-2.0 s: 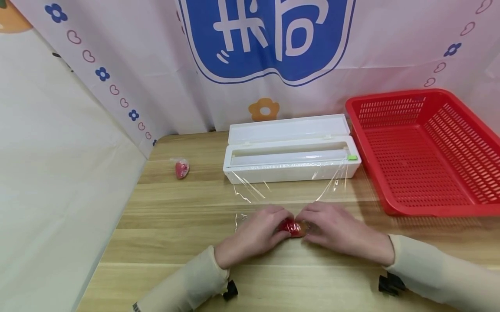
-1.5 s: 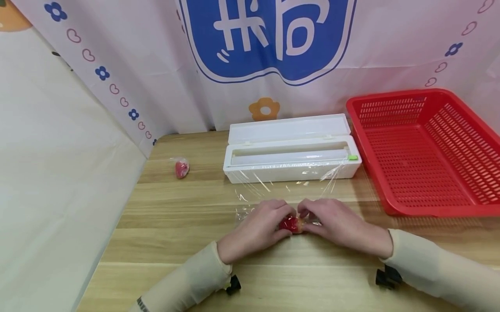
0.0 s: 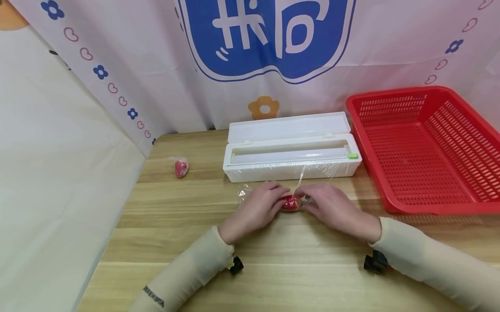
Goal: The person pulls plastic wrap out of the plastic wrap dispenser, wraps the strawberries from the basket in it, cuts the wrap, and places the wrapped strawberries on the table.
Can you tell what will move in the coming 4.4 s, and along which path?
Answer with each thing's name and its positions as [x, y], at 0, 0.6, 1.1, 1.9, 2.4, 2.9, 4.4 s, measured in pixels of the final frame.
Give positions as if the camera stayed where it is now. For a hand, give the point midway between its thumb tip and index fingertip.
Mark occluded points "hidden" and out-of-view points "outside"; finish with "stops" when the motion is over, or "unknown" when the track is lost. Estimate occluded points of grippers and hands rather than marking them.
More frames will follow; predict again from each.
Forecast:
clear plastic wrap sheet: [291, 191] [289, 191] [290, 190] [300, 192] [300, 192] [310, 191] [310, 191]
left hand: [283, 198] [282, 199] [283, 195] [285, 195] [285, 194] [315, 161] [347, 159]
right hand: [290, 201] [294, 199] [297, 199] [338, 184] [334, 180] [333, 180] [339, 179]

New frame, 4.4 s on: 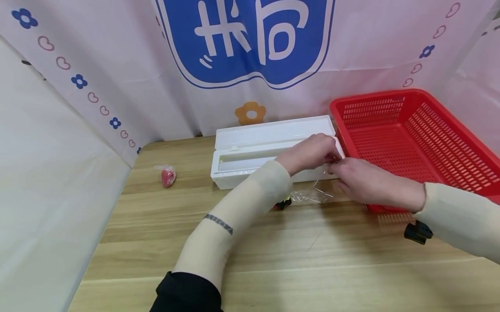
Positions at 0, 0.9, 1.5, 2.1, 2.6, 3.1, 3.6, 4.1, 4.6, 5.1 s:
red strawberry: [275, 201] [275, 201] [275, 201] [275, 201] [275, 201] [275, 200] [277, 200] [281, 205] [280, 221] [283, 224]
clear plastic wrap sheet: [304, 195] [304, 195] [304, 195] [304, 195] [304, 195] [278, 201] [283, 201] [284, 205] [283, 215] [284, 221]
green slide cutter: hidden [304, 165] hidden hidden hidden [214, 172] stops
left hand: [332, 162] [296, 165] [244, 170] [222, 172] [212, 174] [263, 200] [272, 206] [276, 208] [278, 222] [275, 224]
right hand: [325, 182] [321, 182] [321, 182] [321, 181] [320, 181] [319, 179] [318, 175] [308, 183] [287, 227] [283, 228]

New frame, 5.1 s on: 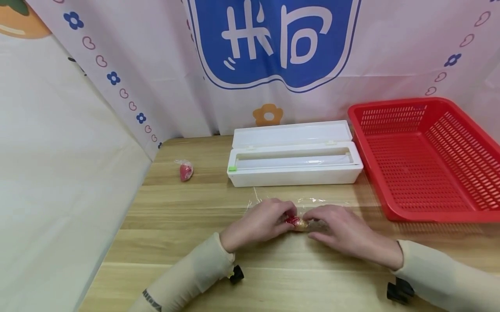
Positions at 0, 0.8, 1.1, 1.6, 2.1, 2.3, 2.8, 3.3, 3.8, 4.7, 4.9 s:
red strawberry: [297, 224] [297, 226] [299, 222] [299, 216] [297, 209] [298, 207] [295, 198] [292, 199] [287, 196] [284, 203] [285, 202]
clear plastic wrap sheet: [302, 216] [302, 222] [305, 220] [302, 215] [302, 209] [302, 207] [303, 200] [302, 201] [295, 195] [303, 211] [303, 211]
left hand: [289, 223] [291, 227] [292, 222] [288, 216] [285, 205] [282, 200] [280, 196] [286, 196] [281, 190] [280, 195] [281, 197]
right hand: [297, 227] [296, 221] [296, 222] [294, 214] [290, 211] [291, 209] [292, 201] [288, 203] [291, 193] [292, 193] [290, 198]

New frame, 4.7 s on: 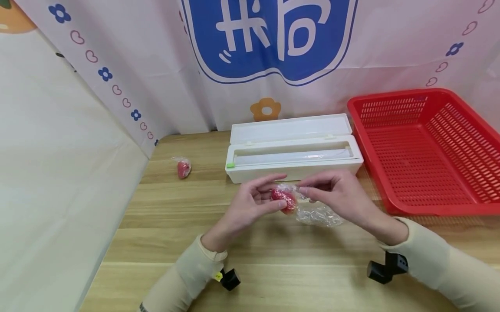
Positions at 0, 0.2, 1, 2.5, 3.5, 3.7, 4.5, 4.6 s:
red strawberry: [284, 200] [285, 200] [281, 200] [284, 198] [282, 187] [282, 188] [286, 194] [286, 194]
clear plastic wrap sheet: [303, 208] [303, 208] [302, 210] [305, 220] [300, 215] [292, 212] [297, 197] [297, 197]
right hand: [291, 189] [290, 195] [287, 201] [285, 200] [290, 202] [289, 216] [291, 194] [291, 193]

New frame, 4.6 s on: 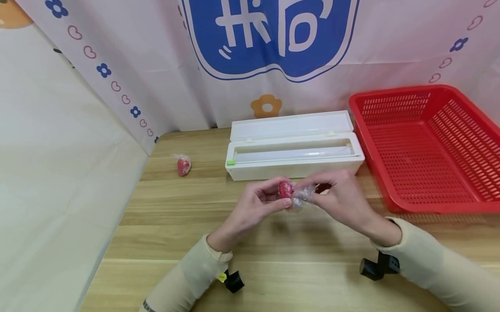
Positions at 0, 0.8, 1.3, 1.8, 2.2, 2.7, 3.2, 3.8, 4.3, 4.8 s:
red strawberry: [286, 192] [286, 191] [292, 196] [295, 198] [294, 194] stops
left hand: [286, 194] [289, 195] [295, 197] [292, 198] [295, 194] [291, 194] [286, 189] [286, 185] stops
right hand: [291, 191] [290, 194] [290, 189] [290, 184] [290, 184] [293, 183] [291, 177] [293, 178] [292, 178] [290, 182]

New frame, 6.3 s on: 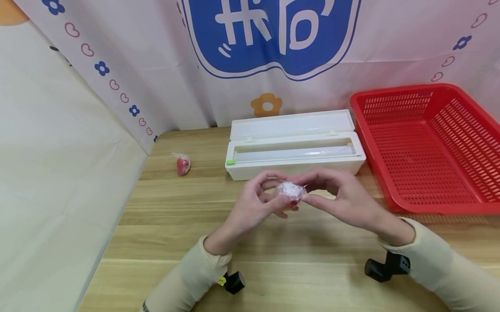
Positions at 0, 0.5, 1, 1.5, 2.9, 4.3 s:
red strawberry: [290, 196] [288, 198] [289, 198] [289, 191] [288, 204] [199, 161]
clear plastic wrap sheet: [291, 192] [292, 195] [292, 195] [291, 190] [288, 203] [199, 162]
left hand: [284, 189] [290, 198] [289, 198] [282, 188] [278, 197] [197, 161]
right hand: [290, 190] [293, 188] [293, 187] [293, 184] [289, 202] [334, 168]

